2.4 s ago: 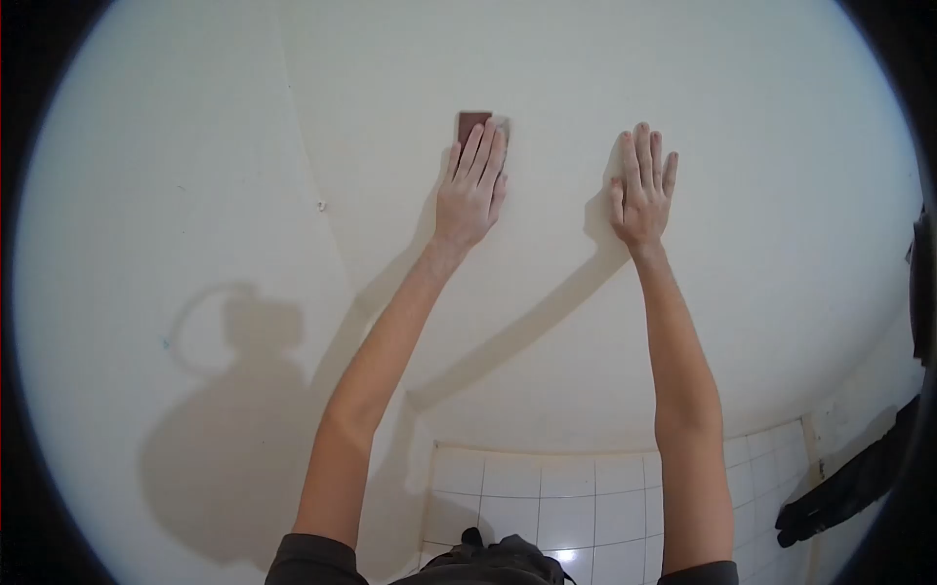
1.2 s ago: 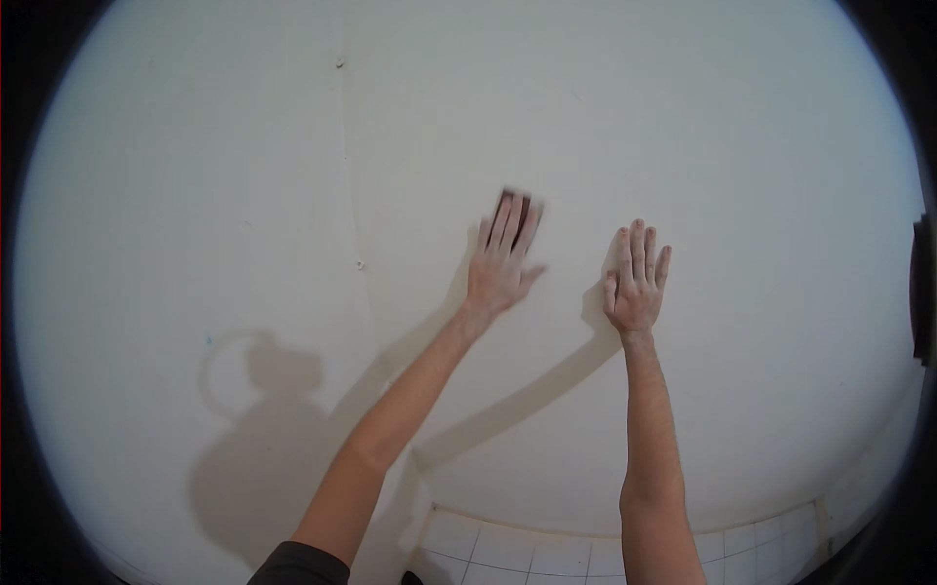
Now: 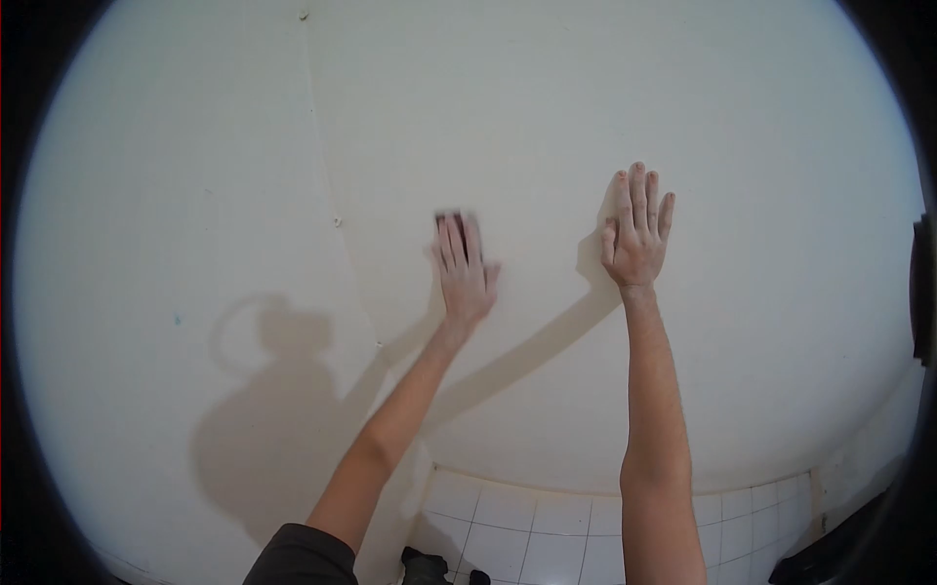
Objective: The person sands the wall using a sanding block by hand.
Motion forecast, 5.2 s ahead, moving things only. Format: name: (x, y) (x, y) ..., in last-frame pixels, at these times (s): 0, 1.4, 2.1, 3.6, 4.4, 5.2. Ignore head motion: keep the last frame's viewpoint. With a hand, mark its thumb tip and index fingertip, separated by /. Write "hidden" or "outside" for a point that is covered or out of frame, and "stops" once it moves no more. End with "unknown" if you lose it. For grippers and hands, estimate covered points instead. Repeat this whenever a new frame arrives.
brown sanding block: (457, 235) (490, 312) (490, 333) (504, 269) (503, 330) (500, 348)
left hand: (501, 263)/(466, 219) (507, 343)/(500, 306) (507, 360)/(501, 326) (512, 304)/(513, 263) (510, 355)/(506, 320) (509, 372)/(504, 338)

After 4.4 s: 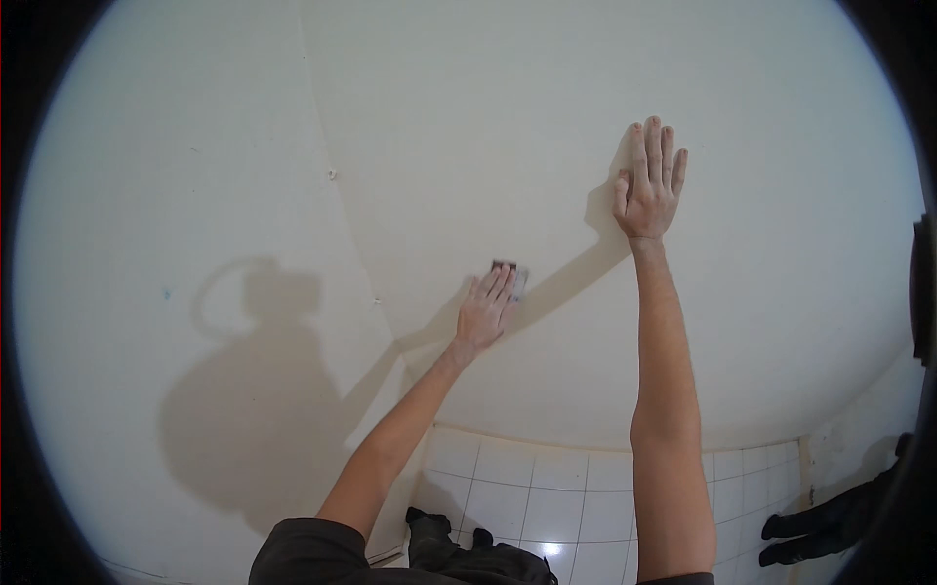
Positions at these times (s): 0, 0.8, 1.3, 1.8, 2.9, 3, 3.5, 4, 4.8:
brown sanding block: (507, 281) (504, 299) (487, 99) (497, 56) (503, 73) (493, 72) (488, 216) (486, 205) (501, 244)
left hand: (514, 306)/(510, 271) (513, 324)/(508, 290) (508, 127)/(492, 79) (506, 100)/(517, 55) (504, 129)/(540, 98) (505, 125)/(529, 82) (496, 254)/(511, 226) (503, 244)/(511, 209) (489, 284)/(519, 268)

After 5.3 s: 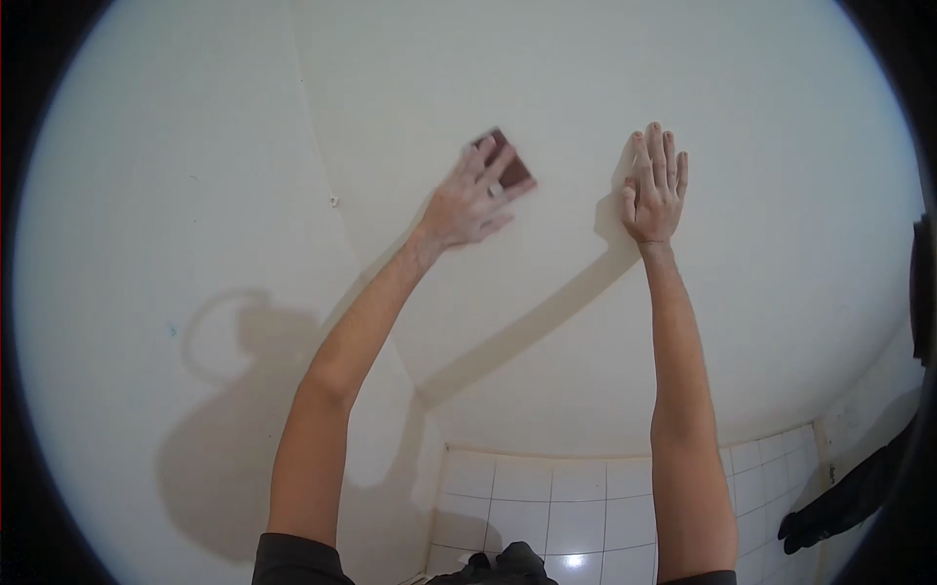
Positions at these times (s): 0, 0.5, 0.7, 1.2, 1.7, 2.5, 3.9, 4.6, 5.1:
brown sanding block: (502, 162) (519, 271) (510, 183) (532, 292) (506, 145) (515, 279) (522, 271) (520, 234) (499, 160)
left hand: (511, 216)/(536, 182) (496, 302)/(531, 294) (506, 229)/(537, 206) (515, 327)/(544, 309) (522, 186)/(536, 149) (497, 300)/(527, 294) (496, 290)/(529, 288) (497, 273)/(531, 259) (497, 202)/(523, 174)

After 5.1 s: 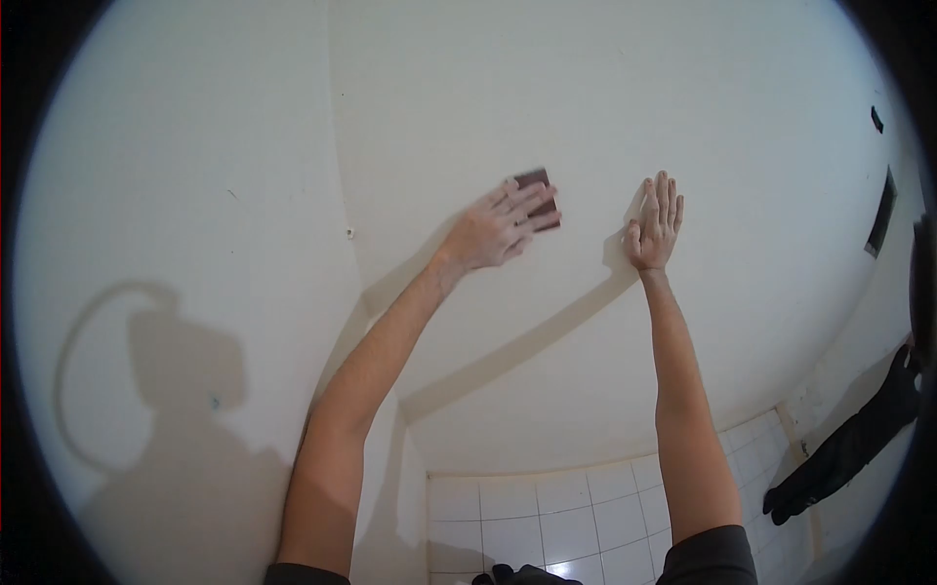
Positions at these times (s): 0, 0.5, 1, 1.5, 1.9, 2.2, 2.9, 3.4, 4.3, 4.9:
brown sanding block: (533, 200) (536, 306) (539, 256) (539, 202) (540, 221) (536, 214) (546, 302) (600, 121) (561, 221) (542, 285)
left hand: (528, 239)/(558, 215) (513, 332)/(540, 323) (520, 296)/(550, 277) (529, 239)/(563, 217) (514, 252)/(551, 246) (514, 247)/(531, 216) (485, 203)/(508, 170) (484, 204)/(510, 170) (488, 208)/(512, 174) (488, 207)/(507, 165)
right hand: (641, 220)/(650, 179) (639, 220)/(651, 177) (638, 220)/(650, 177) (637, 221)/(651, 180) (550, 291)/(551, 255) (518, 244)/(540, 197) (520, 326)/(538, 287) (543, 144)/(587, 106) (544, 252)/(552, 207) (531, 313)/(533, 276)

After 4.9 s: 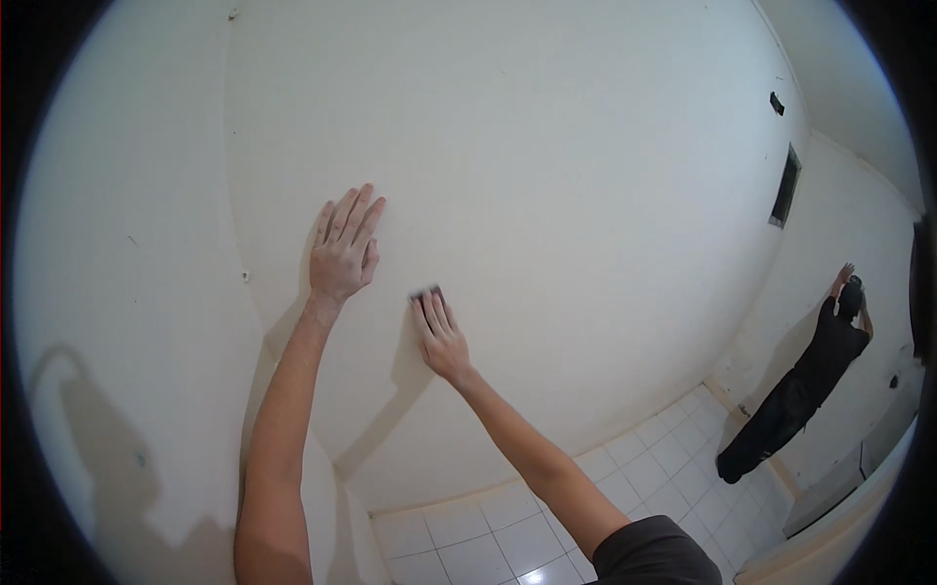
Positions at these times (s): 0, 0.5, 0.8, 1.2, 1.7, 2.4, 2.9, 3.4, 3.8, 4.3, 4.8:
brown sanding block: (429, 307) (453, 192) (440, 275) (476, 204) (505, 270) (452, 241) (504, 358) (451, 273) (490, 336) (431, 237) (433, 357)
right hand: (423, 335)/(419, 300) (422, 215)/(445, 172) (430, 298)/(431, 264) (461, 224)/(470, 185) (496, 292)/(494, 261) (446, 273)/(435, 237) (484, 367)/(506, 344) (437, 304)/(438, 266) (476, 356)/(479, 328) (423, 269)/(422, 228) (416, 380)/(425, 348)

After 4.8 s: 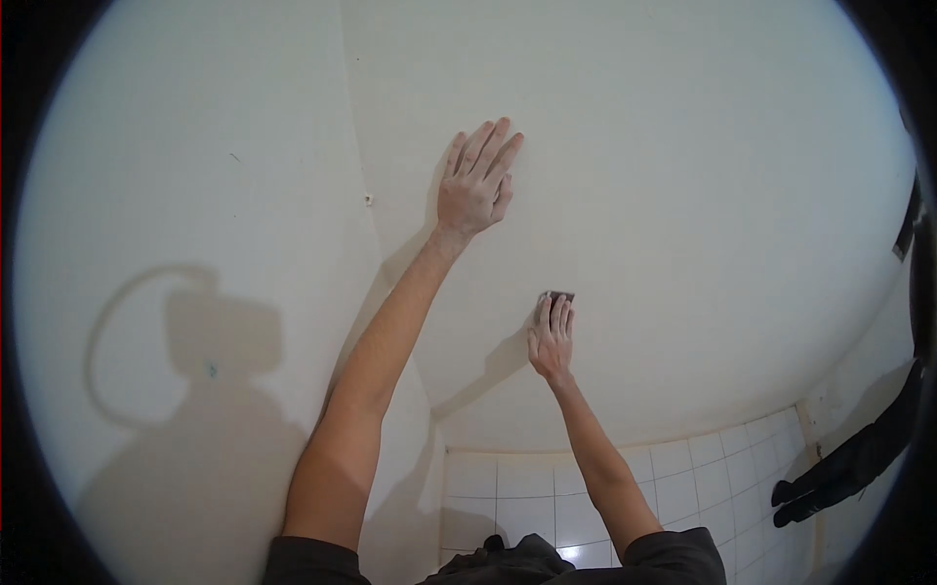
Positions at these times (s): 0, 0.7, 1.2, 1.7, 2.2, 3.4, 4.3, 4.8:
brown sanding block: (555, 309) (542, 315) (575, 210) (542, 302) (572, 189) (557, 263) (556, 289) (562, 183)
right hand: (532, 330)/(548, 298) (524, 339)/(536, 309) (554, 237)/(574, 199) (533, 325)/(539, 293) (550, 219)/(569, 176) (552, 294)/(553, 254) (561, 303)/(552, 277) (553, 208)/(557, 169)

